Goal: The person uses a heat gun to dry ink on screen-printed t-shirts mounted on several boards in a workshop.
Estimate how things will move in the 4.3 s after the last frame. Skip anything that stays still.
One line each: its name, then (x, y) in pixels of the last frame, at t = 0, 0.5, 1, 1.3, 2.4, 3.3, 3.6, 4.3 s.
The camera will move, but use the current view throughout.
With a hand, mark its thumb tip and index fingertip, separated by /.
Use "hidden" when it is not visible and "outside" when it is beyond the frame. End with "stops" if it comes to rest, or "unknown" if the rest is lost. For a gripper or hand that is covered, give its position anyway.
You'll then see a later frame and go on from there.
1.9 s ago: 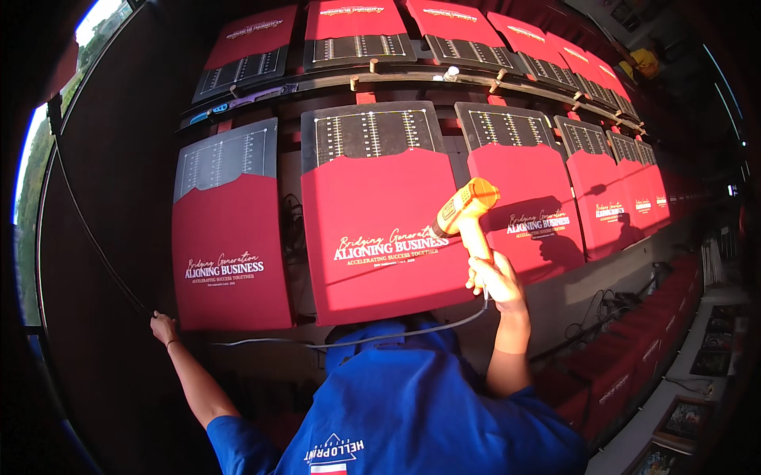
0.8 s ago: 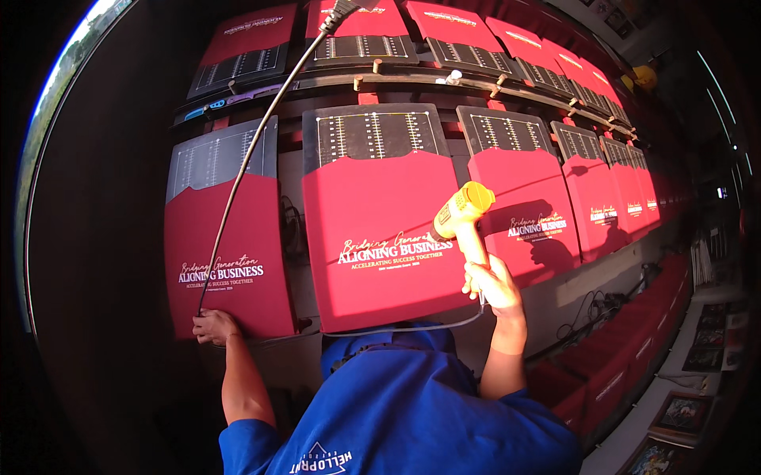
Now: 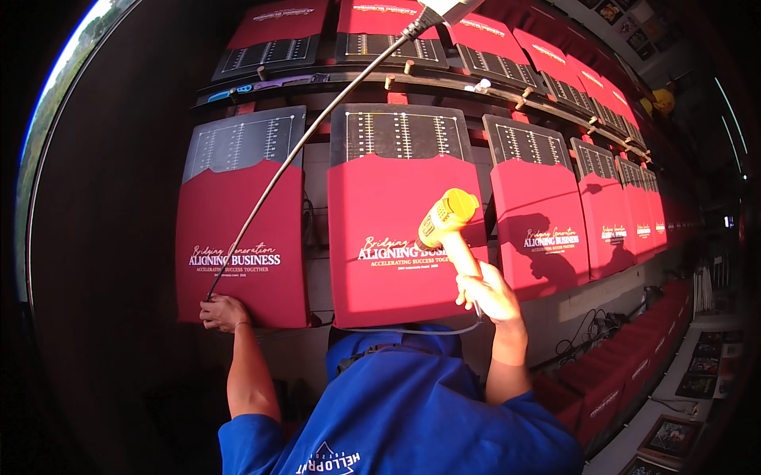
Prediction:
orange heat gun: (449, 223) (424, 231) (403, 225) (391, 223) (385, 246) (436, 244) (458, 241) (471, 239)
grey power cord with plug: (209, 294) (210, 295) (211, 297) (211, 296) hidden (210, 293) (210, 295) (181, 305)
right hand: (460, 277)/(457, 275) (445, 283)/(442, 282) (426, 282)/(425, 279) (415, 279)/(415, 274) (413, 301)/(415, 298) (452, 302)/(448, 292) (467, 298)/(465, 290) (461, 292)/(457, 285)

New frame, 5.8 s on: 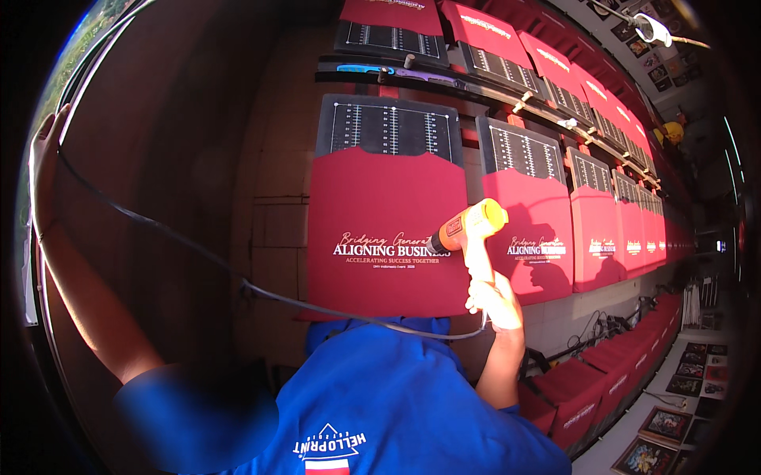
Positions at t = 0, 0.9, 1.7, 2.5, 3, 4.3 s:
orange heat gun: (472, 230) (449, 222) (410, 223) (380, 223) (366, 214) (357, 238)
grey power cord with plug: (62, 154) (58, 161) (64, 144) (63, 144) (62, 144) (68, 139)
left hand: (66, 105)/(71, 107) (64, 106)/(71, 106) (68, 103)/(68, 114) (69, 103)/(69, 115) (67, 103)/(68, 117) (67, 107)/(65, 123)
right hand: (473, 283)/(472, 278) (454, 283)/(452, 280) (426, 282)/(425, 280) (404, 285)/(403, 277) (389, 280)/(385, 265) (382, 302)/(381, 283)

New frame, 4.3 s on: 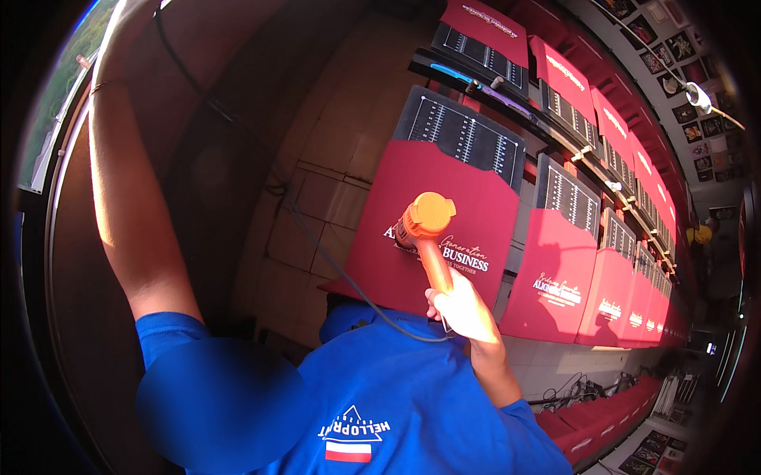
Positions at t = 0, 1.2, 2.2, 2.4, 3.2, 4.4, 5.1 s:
orange heat gun: (424, 226) (483, 252) (499, 252) (454, 228) (334, 215) (336, 22) outside
grey power cord with plug: (158, 18) (151, 16) outside outside (276, 326) (414, 63) outside
left hand: outside/(160, 2) outside outside (195, 3)/(186, 21) (278, 330)/(276, 330) (255, 117)/(258, 122) (218, 72)/(218, 79)
right hand: (432, 292)/(431, 275) (479, 310)/(479, 303) (495, 299)/(490, 296) (477, 279)/(460, 266) (376, 263)/(348, 248) (321, 55)/(328, 53) outside

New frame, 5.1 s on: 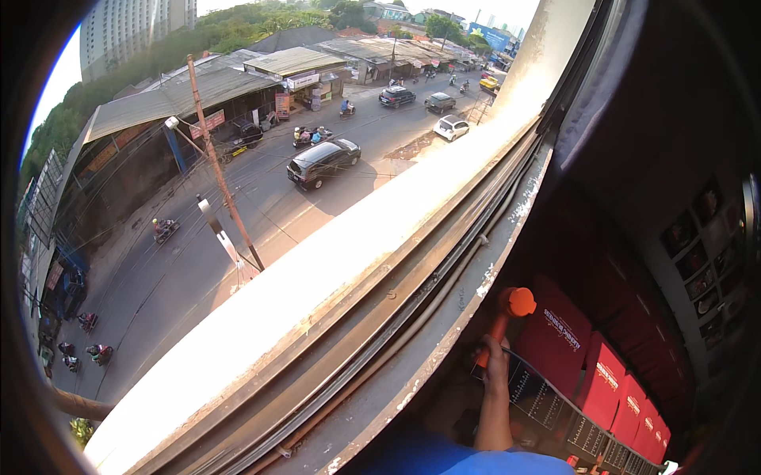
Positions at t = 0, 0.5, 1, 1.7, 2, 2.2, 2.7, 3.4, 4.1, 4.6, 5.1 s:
orange heat gun: (509, 309) (534, 251) (548, 239) hidden hidden hidden (612, 263) (625, 308) (583, 340) (604, 327) (602, 342)
grey power cord with plug: (565, 402) (611, 334) hidden hidden hidden hidden (624, 275) (627, 268) (671, 288) (641, 323) (600, 328)
left hand: (257, 370)/(257, 369) (254, 379)/(251, 380) (353, 423)/(346, 428) (409, 321)/(399, 328) (446, 271)/(435, 276) (473, 222)/(462, 224) (571, 182)/(568, 185) (630, 263)/(623, 262) (672, 287)/(668, 286) (641, 322)/(636, 320) (598, 325)/(595, 322)
right hand: (486, 339)/(489, 332) (517, 274)/(517, 271) (537, 259)/(534, 259) (569, 223)/(567, 226) (570, 228)/(567, 230) (576, 229)/(572, 231) (597, 251)/(596, 259) (618, 290)/(620, 308) (579, 311)/(580, 327) (605, 305)/(600, 312) (604, 322)/(596, 328)

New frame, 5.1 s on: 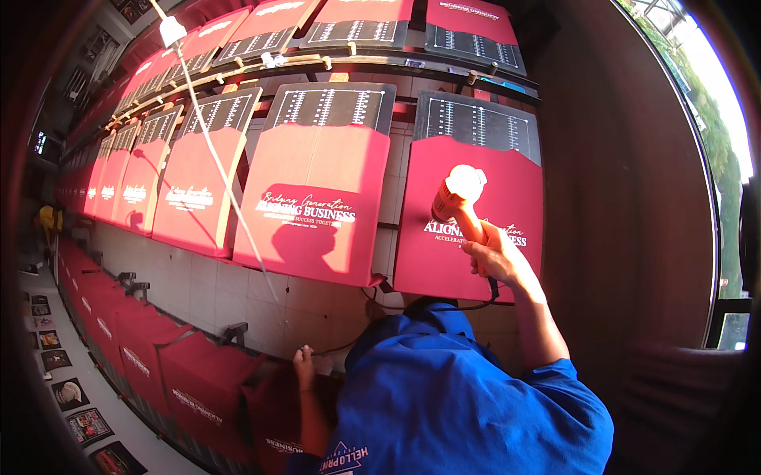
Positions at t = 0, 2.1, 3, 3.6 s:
orange heat gun: (459, 198) (484, 200) (515, 204) (528, 209)
grey power cord with plug: (295, 342) (331, 316) (255, 240) (264, 241)
left hand: (305, 346)/(310, 351) (342, 315)/(347, 316) (258, 241)/(265, 241) (268, 241)/(269, 244)
right hand: (465, 244)/(467, 236) (495, 246)/(493, 239) (509, 248)/(512, 249) (517, 254)/(517, 251)

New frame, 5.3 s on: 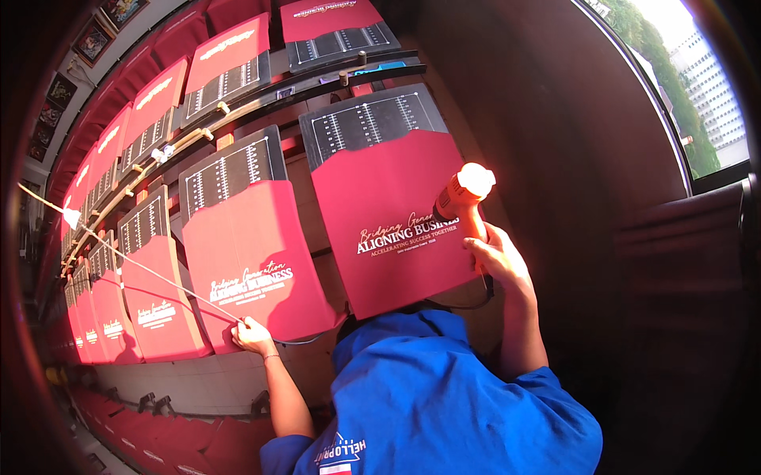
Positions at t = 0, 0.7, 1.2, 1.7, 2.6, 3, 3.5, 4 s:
orange heat gun: (465, 196) (465, 220) (461, 221) (433, 227) (402, 237) (376, 242) (262, 259) (249, 264)
grey power cord with plug: (239, 319) (240, 317) (240, 318) (241, 318) (240, 317) (231, 333) (215, 372) (181, 353)
left hand: (246, 318)/(247, 325) (244, 316)/(247, 322) (245, 316)/(247, 323) (245, 317)/(248, 322) (245, 316)/(248, 321) (233, 329)/(239, 334) (216, 368)/(223, 373) (217, 364)/(220, 368)
right hand: (466, 242)/(467, 239) (469, 265)/(469, 261) (463, 266)/(465, 263) (441, 276)/(442, 270) (413, 286)/(416, 280) (389, 292)/(393, 285) (273, 307)/(279, 301) (258, 307)/(265, 302)

